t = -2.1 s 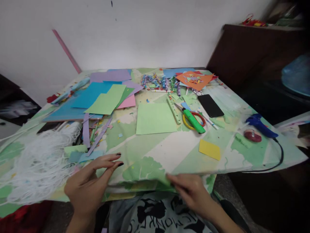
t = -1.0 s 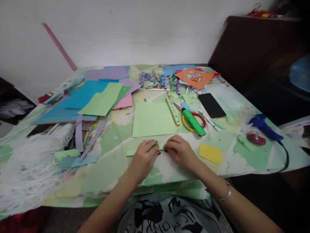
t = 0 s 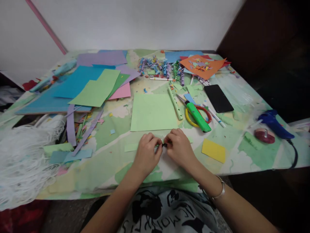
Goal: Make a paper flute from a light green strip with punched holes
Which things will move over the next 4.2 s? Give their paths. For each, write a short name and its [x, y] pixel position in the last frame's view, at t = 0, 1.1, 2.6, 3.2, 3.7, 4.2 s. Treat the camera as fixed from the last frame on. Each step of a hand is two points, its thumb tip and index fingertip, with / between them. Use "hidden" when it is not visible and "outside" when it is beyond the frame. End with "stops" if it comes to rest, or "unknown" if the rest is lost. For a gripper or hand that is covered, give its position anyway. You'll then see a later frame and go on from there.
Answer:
left hand: [161, 144]/[162, 146] [164, 143]/[164, 145] [171, 140]/[170, 142] [174, 140]/[172, 141] [176, 140]/[174, 140] [175, 139]/[175, 139]
right hand: [170, 144]/[166, 145] [175, 141]/[172, 145] [182, 139]/[178, 141] [184, 138]/[181, 140] [187, 137]/[183, 139] [190, 136]/[186, 139]

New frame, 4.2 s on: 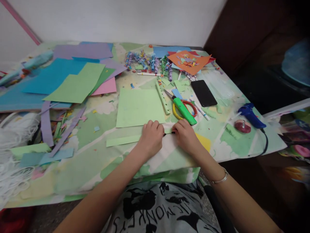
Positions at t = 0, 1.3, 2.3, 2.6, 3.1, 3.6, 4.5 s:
light green paper strip: [146, 135] [144, 131] stops
left hand: [162, 133]/[162, 133] [142, 133]/[143, 136] [138, 132]/[139, 136] [137, 130]/[138, 135] [129, 133]/[133, 136] [134, 135]/[134, 138] [129, 133]/[131, 138]
right hand: [177, 129]/[173, 133] [163, 130]/[158, 132] [151, 132]/[146, 133] [149, 132]/[145, 132] [148, 132]/[143, 132] [148, 132]/[142, 133] [144, 134]/[139, 135]

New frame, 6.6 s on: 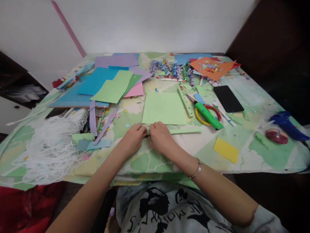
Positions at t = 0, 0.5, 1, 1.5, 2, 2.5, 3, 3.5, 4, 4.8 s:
left hand: [144, 133]/[145, 136] [142, 132]/[142, 135] [140, 133]/[134, 134] [146, 132]/[148, 130] [157, 131]/[155, 134] [156, 131]/[155, 130] [151, 129]/[149, 130] [166, 130]/[164, 130] [165, 129]/[165, 130] [175, 130]/[173, 129]
right hand: [152, 135]/[150, 133] [151, 136]/[150, 133] [151, 131]/[154, 129] [172, 131]/[169, 132] [167, 132]/[167, 131] [168, 129]/[175, 130] [179, 131]/[176, 132] [175, 130]/[176, 131] [178, 129]/[180, 129] [183, 130]/[185, 131]

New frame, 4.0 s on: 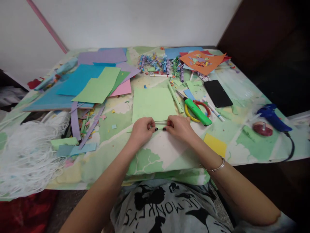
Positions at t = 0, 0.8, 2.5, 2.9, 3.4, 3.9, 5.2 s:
light green paper strip: [159, 125] [158, 126] [158, 129] [158, 128] [160, 128] [158, 128] [163, 133]
light green paper sheet: [153, 104] [153, 104] [153, 104] [153, 104] [139, 105] stops
left hand: [155, 128]/[154, 128] [165, 128]/[162, 127] [172, 127]/[171, 126] [169, 128]/[171, 126] [162, 125]/[161, 122] [162, 132]/[158, 130] [173, 124]/[167, 126]
right hand: [168, 127]/[170, 127] [172, 128]/[175, 129] [181, 125]/[186, 125] [188, 124]/[189, 129] [184, 123]/[188, 124] [181, 129]/[182, 124] [179, 100]/[179, 109]

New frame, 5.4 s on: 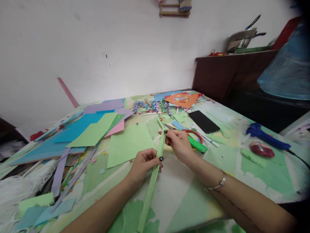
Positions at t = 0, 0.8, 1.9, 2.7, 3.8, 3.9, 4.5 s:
light green paper strip: [155, 172] [152, 163] [159, 151] [168, 141] [155, 152] [153, 156] [153, 180]
green utility knife: [192, 141] [192, 141] [192, 141] [192, 141] [192, 141] [188, 141] [204, 137]
left hand: [164, 159]/[158, 161] [159, 151]/[158, 155] [160, 155]/[160, 161] [160, 157]/[159, 163] [136, 209]/[140, 174] [133, 217]/[136, 183] [120, 194]/[119, 188]
right hand: [165, 132]/[168, 143] [155, 144]/[160, 151] [175, 124]/[176, 128] [188, 116]/[190, 118] unknown

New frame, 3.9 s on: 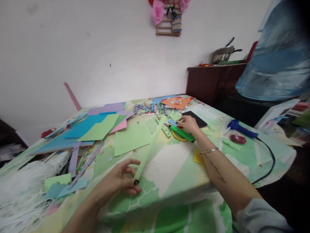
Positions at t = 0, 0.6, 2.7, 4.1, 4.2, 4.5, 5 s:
light green paper strip: [153, 142] [153, 160] [153, 160] [159, 159] stops
green utility knife: [181, 132] [192, 126] [212, 160] [209, 154] stops
left hand: [139, 181]/[139, 163] [128, 171]/[126, 167] [196, 221]/[205, 229] [173, 161]/[180, 160] stops
right hand: [177, 123]/[180, 122] [185, 128]/[186, 127] [205, 149]/[208, 156] [219, 158]/[209, 152] [218, 158]/[208, 151] stops

